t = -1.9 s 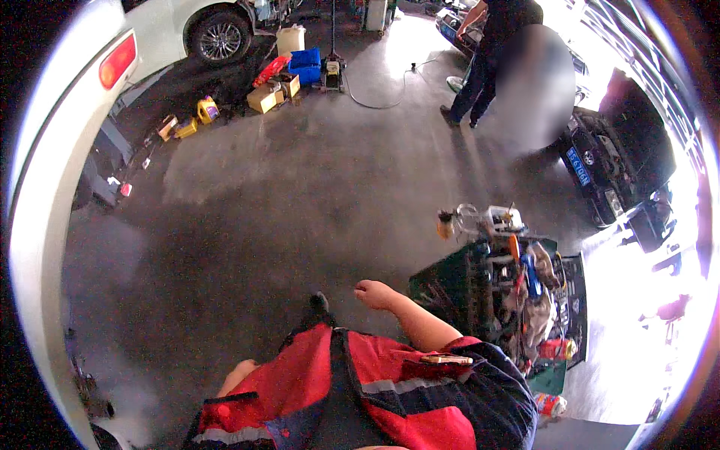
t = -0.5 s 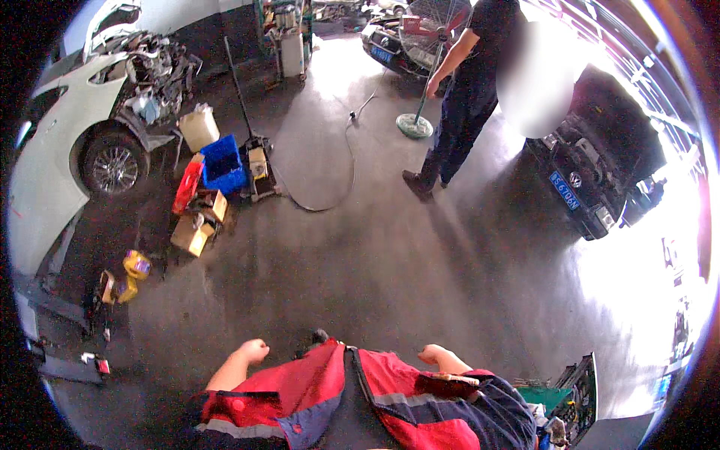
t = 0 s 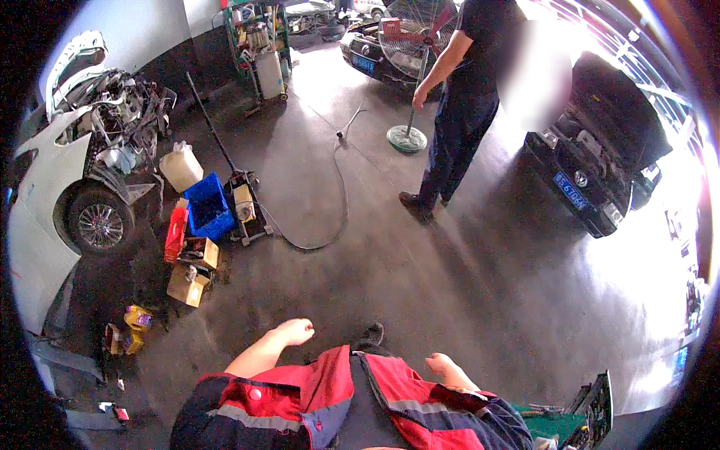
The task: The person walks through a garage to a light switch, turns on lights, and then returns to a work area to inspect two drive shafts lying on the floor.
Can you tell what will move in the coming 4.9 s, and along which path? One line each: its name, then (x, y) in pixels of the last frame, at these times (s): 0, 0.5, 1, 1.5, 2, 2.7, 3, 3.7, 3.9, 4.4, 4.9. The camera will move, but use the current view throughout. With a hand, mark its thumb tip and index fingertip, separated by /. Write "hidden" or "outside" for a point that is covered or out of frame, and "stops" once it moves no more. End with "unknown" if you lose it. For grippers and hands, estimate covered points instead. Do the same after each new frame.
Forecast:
left hand: (310, 331)/(307, 329) (287, 315)/(283, 318) (299, 237)/(297, 240) (304, 237)/(300, 240) (315, 200)/(312, 204) (314, 193)/(310, 198) (332, 175)/(330, 180) (299, 26)/(362, 3) (299, 32)/(366, 15) (310, 44)/(366, 43) (340, 46)/(366, 52)
right hand: (426, 362)/(428, 363) (430, 290)/(432, 293) (419, 272)/(420, 275) (417, 265)/(418, 270) (411, 209)/(411, 214) (411, 227)/(414, 232) (397, 226)/(399, 234) (401, 214)/(404, 219) (395, 215)/(398, 220) (402, 220)/(406, 225) (403, 227)/(407, 232)

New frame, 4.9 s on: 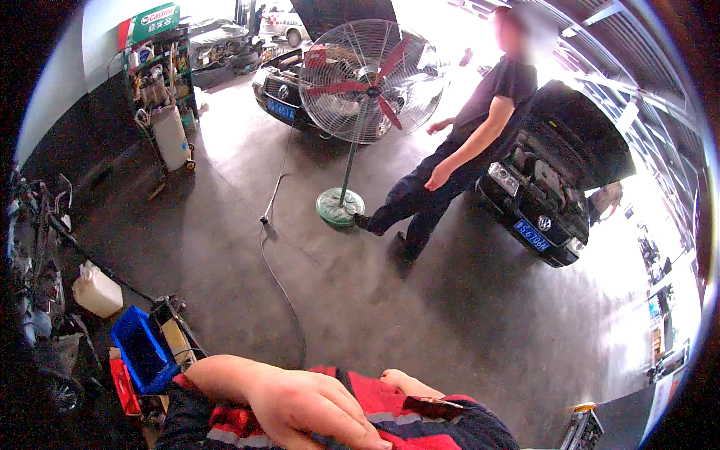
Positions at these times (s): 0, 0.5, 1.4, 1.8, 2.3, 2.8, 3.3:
left hand: outside/(373, 443) outside outside outside outside/(447, 441) outside/(450, 435) outside/(442, 439)
right hand: (377, 381)/(381, 379) (376, 383)/(380, 381) (403, 387)/(406, 385) (401, 384)/(401, 383) (394, 386)/(397, 384) (394, 384)/(399, 382) (398, 382)/(400, 381)

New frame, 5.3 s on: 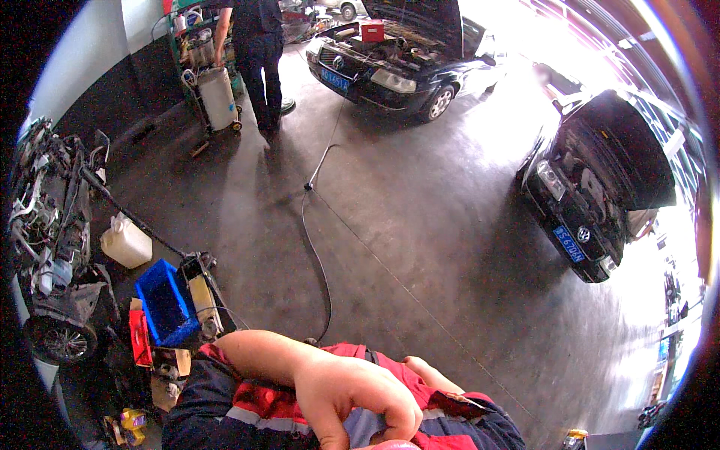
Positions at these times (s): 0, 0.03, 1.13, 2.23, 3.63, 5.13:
left hand: outside/(386, 449) outside/(386, 448) outside (375, 292)/(400, 281) (383, 124)/(377, 127) (366, 88)/(359, 91)
right hand: (397, 366)/(403, 366) (397, 366)/(403, 366) (401, 364)/(403, 362) (406, 340)/(408, 342) (440, 185)/(439, 190) (434, 122)/(436, 127)

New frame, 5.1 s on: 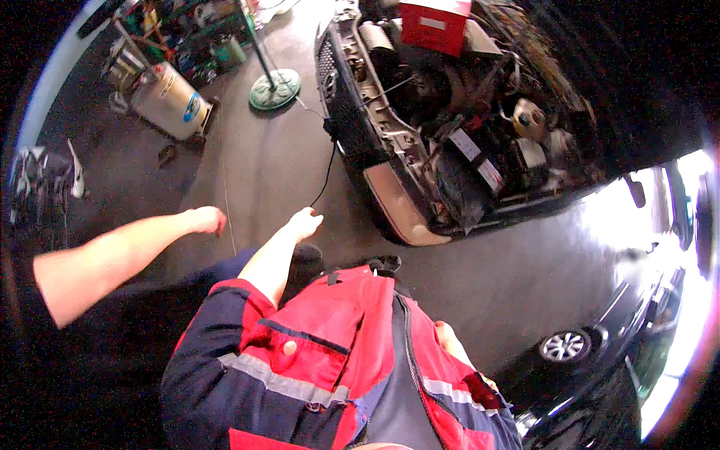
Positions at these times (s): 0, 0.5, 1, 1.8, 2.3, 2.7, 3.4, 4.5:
black and blue power strip: (331, 127) (331, 127) (331, 132) (364, 48) (356, 53) stops
left hand: (321, 218)/(311, 210) (319, 165)/(317, 169) (330, 134)/(326, 142) (365, 45)/(354, 52) (351, 49)/(348, 61) (322, 115)/(315, 118) (313, 145)/(312, 144) (297, 179)/(296, 174)
right hand: (430, 326)/(430, 327) (443, 284)/(444, 287) (406, 282)/(407, 286) (395, 248)/(398, 256) (386, 271)/(389, 279) (386, 253)/(388, 260) (389, 277)/(390, 277) (361, 309)/(360, 312)

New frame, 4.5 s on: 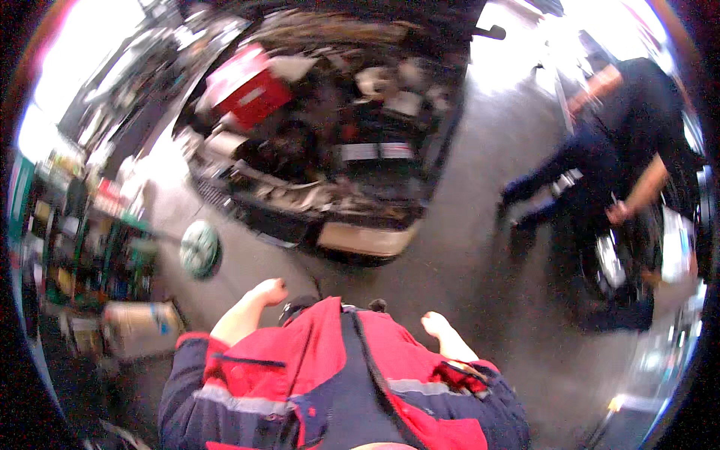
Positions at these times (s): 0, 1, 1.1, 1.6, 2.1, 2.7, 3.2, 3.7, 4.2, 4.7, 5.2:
left hand: (285, 292)/(280, 289) (228, 313)/(229, 316) (235, 305)/(235, 308) (268, 287)/(263, 290) (253, 276)/(250, 273) (249, 273)/(249, 272) (250, 275)/(250, 274) (251, 276)/(251, 275) (251, 276)/(252, 275) (249, 274)/(250, 274) (244, 279)/(244, 278)
right hand: (423, 320)/(425, 323) (320, 289)/(328, 289) (323, 282)/(330, 282) (286, 216)/(292, 193) (288, 235)/(293, 204) (291, 235)/(292, 205) (291, 235)/(293, 206) (292, 236)/(293, 205) (291, 241)/(297, 208) (293, 242)/(296, 209) (285, 234)/(296, 213)

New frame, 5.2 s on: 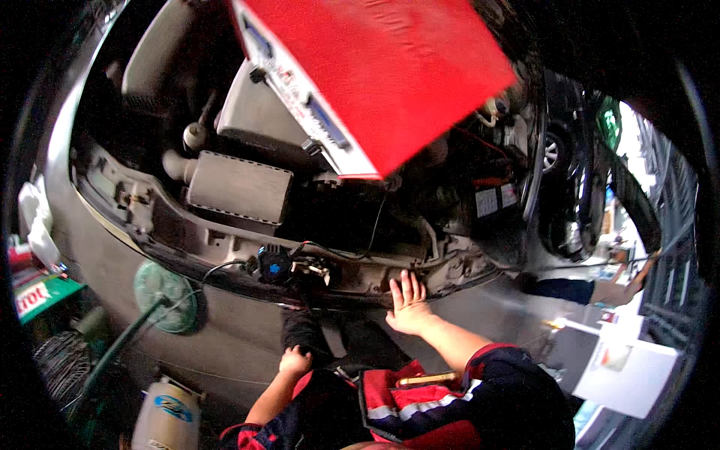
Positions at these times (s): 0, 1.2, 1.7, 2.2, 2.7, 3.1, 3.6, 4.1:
left hand: (310, 354)/(296, 346) (426, 324)/(417, 309) (446, 291)/(438, 283) (526, 251)/(521, 245) (520, 245)/(512, 236) (524, 226)/(517, 220) (547, 190)/(541, 185) (540, 208)/(534, 202)
right hand: (389, 312)/(393, 280) (476, 378)/(473, 377) (483, 354)/(479, 353) (499, 339)/(493, 342) (539, 297)/(534, 299) (545, 272)/(540, 271) (557, 258)/(553, 258) (557, 255)/(553, 255)

